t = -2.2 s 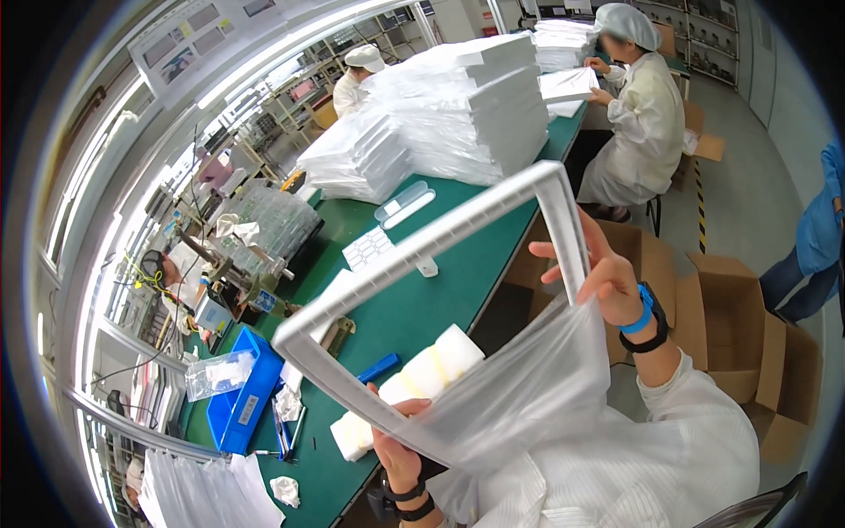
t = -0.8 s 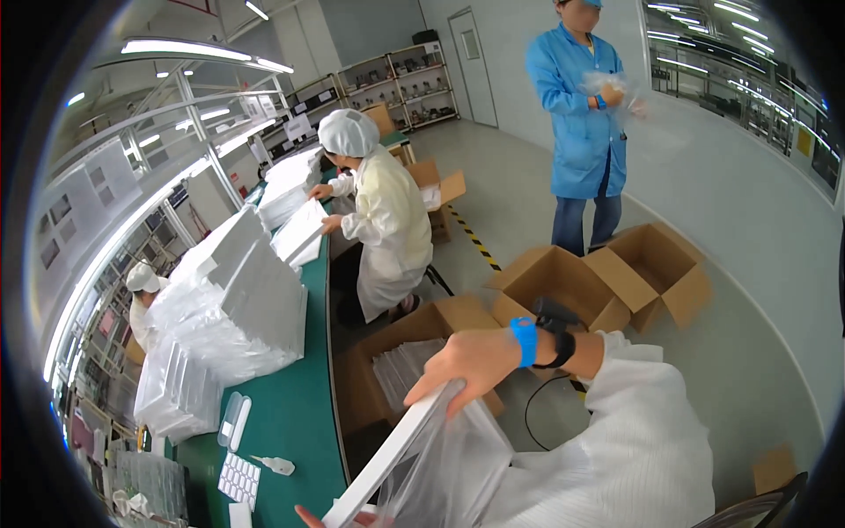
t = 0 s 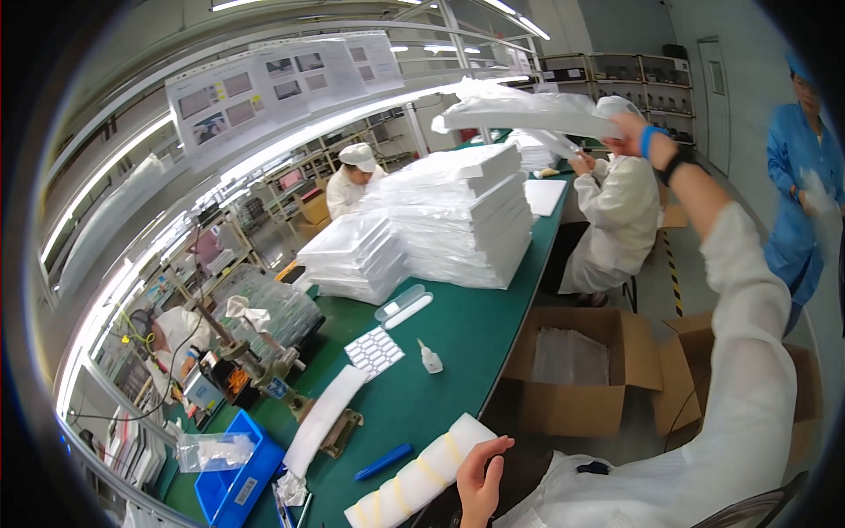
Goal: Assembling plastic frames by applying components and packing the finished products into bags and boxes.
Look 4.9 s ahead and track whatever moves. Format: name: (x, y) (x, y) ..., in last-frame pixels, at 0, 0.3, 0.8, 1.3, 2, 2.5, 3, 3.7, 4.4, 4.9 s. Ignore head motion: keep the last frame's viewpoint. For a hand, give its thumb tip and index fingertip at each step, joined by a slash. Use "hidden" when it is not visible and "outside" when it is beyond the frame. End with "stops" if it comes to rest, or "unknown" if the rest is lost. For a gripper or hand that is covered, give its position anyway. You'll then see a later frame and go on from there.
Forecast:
white plastic frame in clear bag: (528, 112) (451, 144) (441, 155) (463, 160) stops
bagged wide-bordered white frames: (112, 218) (112, 218) (112, 218) (112, 218) (102, 228) (89, 236) (83, 201) (810, 328) (796, 362) (785, 347)
left hand: (502, 456)/(506, 441) (481, 471)/(485, 461) (472, 476)/(476, 467) (389, 516)/(398, 505) (356, 527)/(359, 519) outside/(359, 520) unknown
right hand: (608, 117)/(604, 123) (510, 129)/(509, 132) (473, 141)/(487, 155) (338, 121)/(345, 115) (147, 199)/(135, 177) (140, 189)/(132, 170) (150, 136)/(152, 99) (803, 344)/(798, 309) (753, 348)/(757, 336) (738, 337)/(738, 323)

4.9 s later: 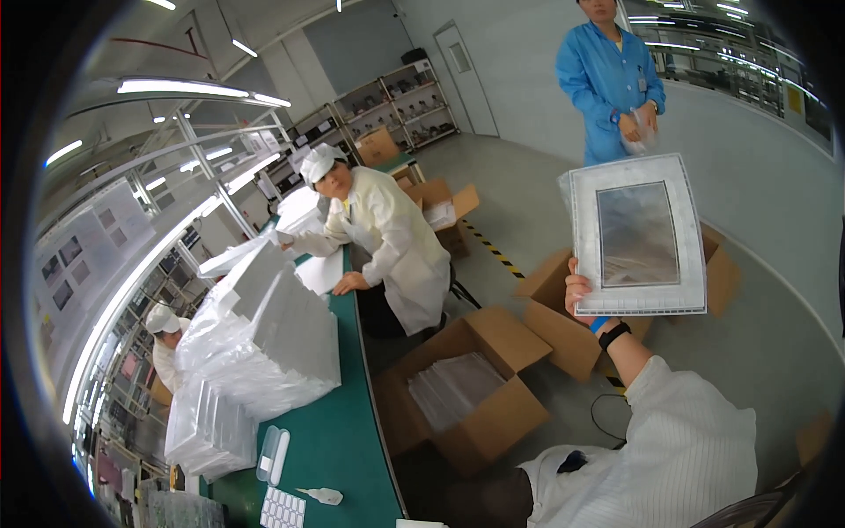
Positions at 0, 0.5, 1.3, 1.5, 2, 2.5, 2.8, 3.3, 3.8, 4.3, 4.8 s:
bagged wide-bordered white frames: (636, 235) (621, 263) (632, 297) (632, 292) (622, 289) (629, 283) (627, 278) (627, 273) (627, 269) (616, 252) (605, 233)
right hand: (581, 266)/(572, 255) (576, 301)/(564, 295) (592, 333)/(584, 328) (589, 327)/(580, 324) (587, 320)/(575, 320) (589, 318)/(579, 314) (587, 314)/(578, 311) (589, 309)/(579, 306) (590, 309)/(579, 307) (577, 305)/(560, 300) (569, 300)/(540, 304)

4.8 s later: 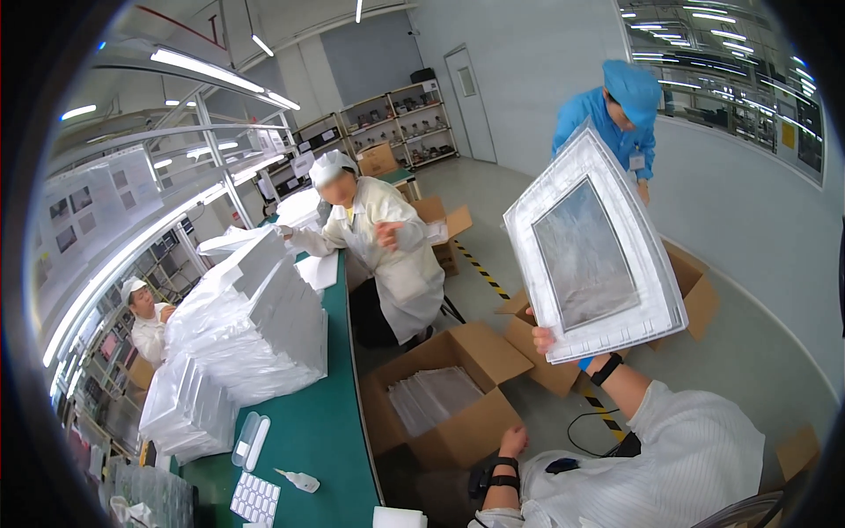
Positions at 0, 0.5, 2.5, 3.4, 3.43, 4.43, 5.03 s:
left hand: (526, 427)/(524, 423) (517, 422)/(516, 418) outside outside outside outside (368, 522)/(357, 521)
right hand: (555, 309)/(528, 311) (577, 291)/(535, 308) unknown

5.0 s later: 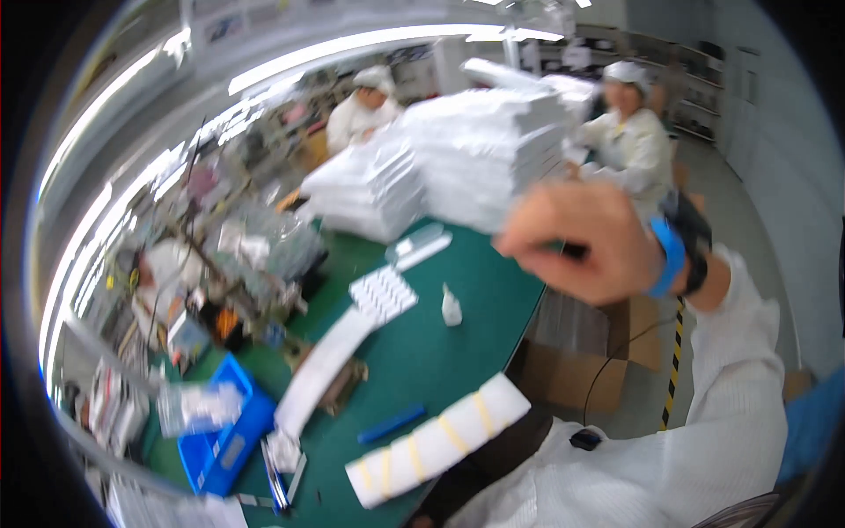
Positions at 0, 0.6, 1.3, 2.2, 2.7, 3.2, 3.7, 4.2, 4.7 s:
white foam pad with yellow tape: (438, 440) (422, 436) (435, 431) (406, 415) stops
blue pen-shaped tool: (392, 424) (392, 424) (399, 418) (460, 329) (537, 242) (510, 272) stops
white ribbed plastic frame: hidden hidden hidden outside outside outside (399, 523) (475, 457) (489, 452)
clear plastic bag: hidden hidden hidden outside outside outside outside (454, 441) (421, 461)
left hand: (456, 370)/(448, 361) (442, 500)/(436, 495) (424, 477)/(412, 466) outside outside outside outside (420, 521)/(378, 496) (434, 481)/(411, 456)
right hand: (525, 267)/(511, 246) (497, 407)/(470, 409) (423, 406)/(404, 400) (480, 337)/(465, 327) (544, 259)/(543, 244) (519, 278)/(518, 263) (501, 419)/(457, 395) (533, 358)/(512, 349) (450, 457)/(424, 457)

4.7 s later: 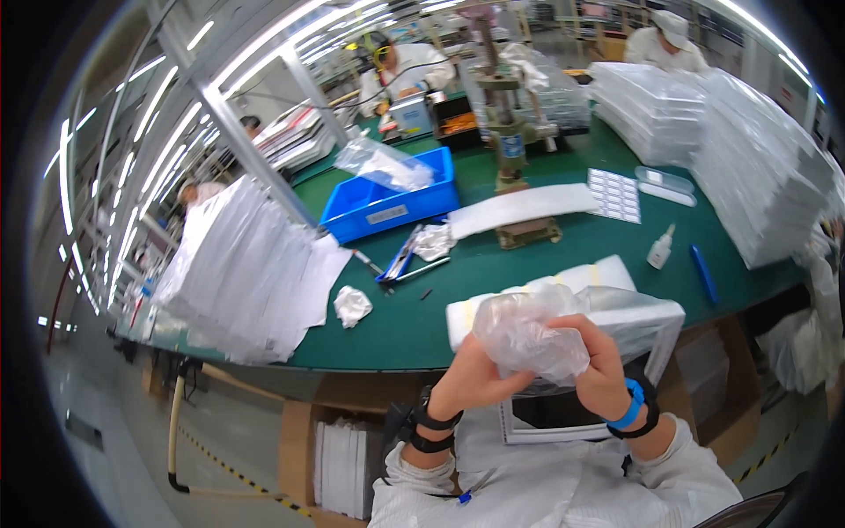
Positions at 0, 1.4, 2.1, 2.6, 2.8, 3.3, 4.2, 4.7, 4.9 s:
white foam pad with yellow tape: (541, 290) (541, 290) (541, 290) (543, 317) (545, 341) stops
white ribbed plastic frame: (591, 372) (563, 356) (549, 288) (545, 277) stops
clear plastic bag: (531, 337) (330, 281) (343, 280) stops
left hand: (525, 360)/(530, 324) (321, 313)/(311, 307) (461, 305)/(450, 275) (469, 368)/(440, 297) (463, 375)/(443, 301) (431, 280)/(431, 266) (438, 259)/(438, 251) (412, 286)/(408, 258) (400, 286)/(402, 262)
right hand: (561, 349)/(545, 328) (645, 347)/(649, 330) (594, 221)/(601, 230) (590, 219)/(599, 230) (592, 218)/(602, 228) (614, 229)/(612, 221) (484, 261)/(478, 245) (431, 277)/(432, 266) (437, 281)/(435, 271)

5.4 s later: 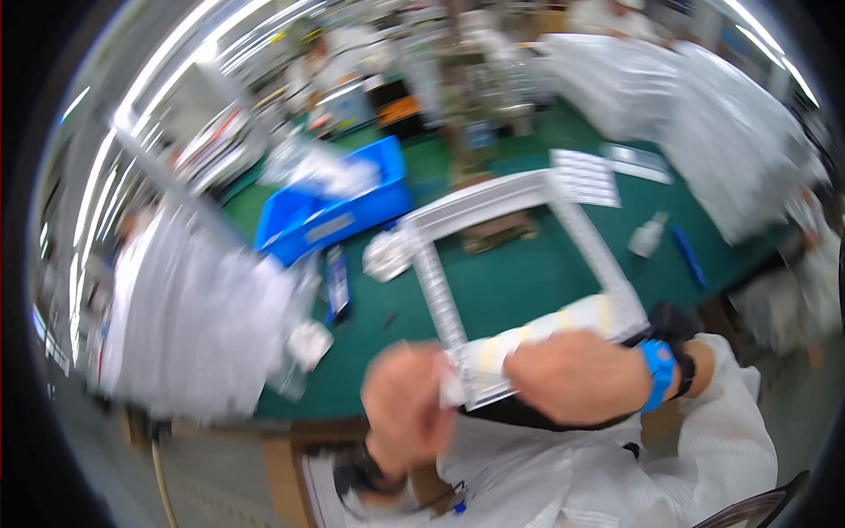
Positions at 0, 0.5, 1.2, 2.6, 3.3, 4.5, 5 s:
blue pen-shaped tool: (689, 256) (691, 252) (608, 419) (640, 391) (680, 250) stops
thin silver metal tool: (473, 364) (596, 426) hidden (597, 401) (583, 398) hidden hidden
left hand: (437, 388)/(439, 354) (593, 429)/(605, 414) (575, 408)/(581, 403) (601, 402)/(605, 394) (591, 398)/(592, 388) (577, 435)/(576, 428) (558, 432)/(556, 427)
right hand: (518, 389)/(525, 376) (685, 268)/(692, 261) (611, 432)/(606, 415) (651, 390)/(644, 385) (631, 371)/(628, 370) (585, 421)/(585, 418) (611, 404)/(609, 410)

